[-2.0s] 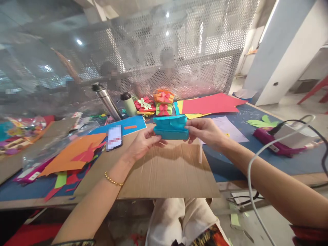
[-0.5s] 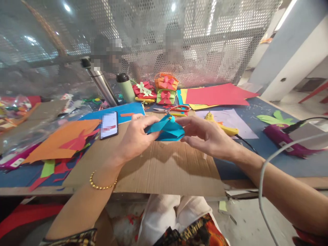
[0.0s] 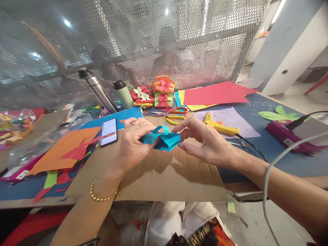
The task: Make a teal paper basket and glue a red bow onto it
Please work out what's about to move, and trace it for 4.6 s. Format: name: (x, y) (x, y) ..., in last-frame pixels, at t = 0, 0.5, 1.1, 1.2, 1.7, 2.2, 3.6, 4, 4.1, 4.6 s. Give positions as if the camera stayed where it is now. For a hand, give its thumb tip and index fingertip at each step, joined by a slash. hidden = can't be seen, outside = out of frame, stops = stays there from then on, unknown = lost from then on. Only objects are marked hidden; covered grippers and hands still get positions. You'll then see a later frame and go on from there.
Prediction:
teal paper basket: (163, 139) (162, 141) (164, 143) (165, 143) (164, 146) (163, 145) (159, 134) (156, 129) stops
left hand: (162, 131)/(159, 135) (165, 136)/(164, 129) (167, 138)/(158, 141) (168, 139)/(161, 141) (168, 141)/(161, 145) (163, 138)/(160, 143) (158, 128)/(152, 138) (151, 125)/(154, 128) stops
right hand: (179, 143)/(176, 135) (179, 139)/(176, 141) (185, 147)/(171, 150) (187, 151)/(171, 152) (188, 159)/(171, 157) (190, 156)/(172, 155) (192, 121)/(192, 124) (216, 131)/(222, 131) (218, 131)/(221, 129) (214, 128)/(218, 128)

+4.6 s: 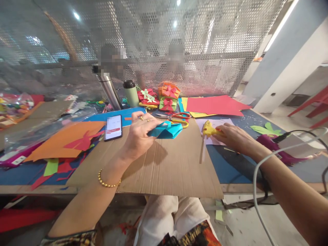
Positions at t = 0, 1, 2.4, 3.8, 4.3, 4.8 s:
teal paper basket: (166, 130) (166, 132) (167, 135) (167, 139) (166, 133) (169, 138)
yellow hot glue gun: (212, 131) (214, 141) (210, 138) (211, 139) (229, 126) (214, 132)
left hand: (163, 125)/(164, 128) (165, 130)/(160, 136) (170, 130)/(164, 137) (174, 131)/(167, 137) (169, 127)/(161, 136) (167, 131)/(171, 133)
right hand: (213, 134)/(216, 135) (207, 149)/(206, 142) (204, 146)/(211, 143) (204, 149)/(214, 145) (217, 136)/(223, 135) (213, 133)/(221, 135)

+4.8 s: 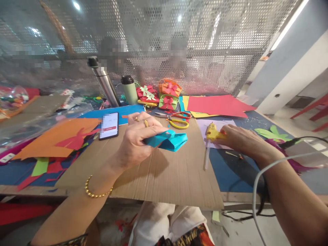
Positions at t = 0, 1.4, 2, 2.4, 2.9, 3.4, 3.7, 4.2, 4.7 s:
teal paper basket: (167, 141) (177, 152) (178, 153) (179, 153) (179, 152) (178, 150) (173, 144) stops
yellow hot glue gun: (215, 134) (228, 137) stops
left hand: (165, 133)/(170, 136) (175, 145)/(179, 148) (176, 147)/(182, 153) (177, 147)/(181, 150) (179, 147)/(181, 151) (177, 144)/(180, 149) (172, 138)/(168, 147) (173, 139)/(168, 148) (175, 137)/(173, 144)
right hand: (215, 136)/(223, 138) (189, 160)/(178, 147) (188, 164)/(178, 147) (187, 160)/(180, 149) (187, 159)/(179, 148) (184, 160)/(177, 143) (190, 153)/(184, 140) (191, 153)/(183, 144) (193, 151)/(186, 142)

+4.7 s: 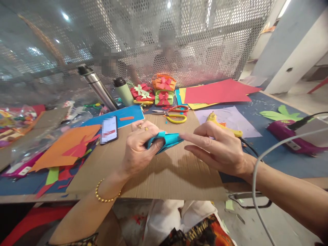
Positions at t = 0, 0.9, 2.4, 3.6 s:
teal paper basket: (165, 141) (171, 147) (169, 145) (159, 137)
left hand: (166, 135)/(167, 141) (171, 140)/(173, 144) (168, 141)/(173, 134) (167, 129)/(156, 130)
right hand: (187, 146)/(178, 137) (182, 152)/(173, 137) (179, 149)/(174, 139) (195, 123)/(205, 132)

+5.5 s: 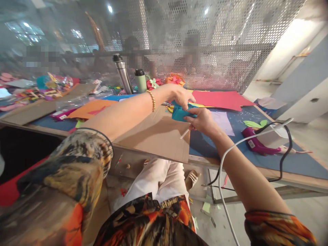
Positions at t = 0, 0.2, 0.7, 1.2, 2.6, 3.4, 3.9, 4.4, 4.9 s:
teal paper basket: (182, 113) (191, 100) (192, 100) (188, 102) (187, 102) (187, 106) (183, 107) stops
left hand: (191, 106)/(194, 103) (184, 100)/(184, 98) (188, 115)/(193, 102) (187, 118)/(193, 103) (178, 90)/(184, 100) (176, 112)/(178, 103) (176, 112)/(176, 102) (184, 113)/(182, 104) (177, 111)/(182, 100)
right hand: (184, 118)/(184, 119) (186, 109)/(193, 111) (183, 107)/(189, 110) (178, 112)/(185, 116) (185, 113)/(182, 115) (184, 116)/(184, 118) (188, 116)/(184, 119) stops

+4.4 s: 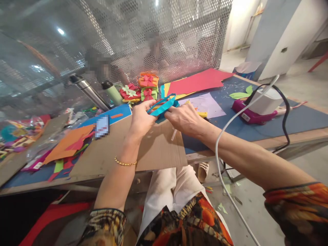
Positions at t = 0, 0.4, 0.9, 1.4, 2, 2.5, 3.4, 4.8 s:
teal paper basket: (163, 107) (163, 107) (164, 108) (165, 108) (163, 108) (163, 109) (165, 102) (169, 100)
left hand: (166, 113)/(161, 104) (158, 113)/(160, 99) (166, 111)/(164, 101) unknown
right hand: (171, 113)/(169, 119) (171, 113)/(169, 118) (172, 114)/(168, 118) (172, 114)/(170, 119) (172, 115)/(169, 120) (170, 117)/(169, 120) (160, 112)/(174, 115) (170, 113)/(171, 115)

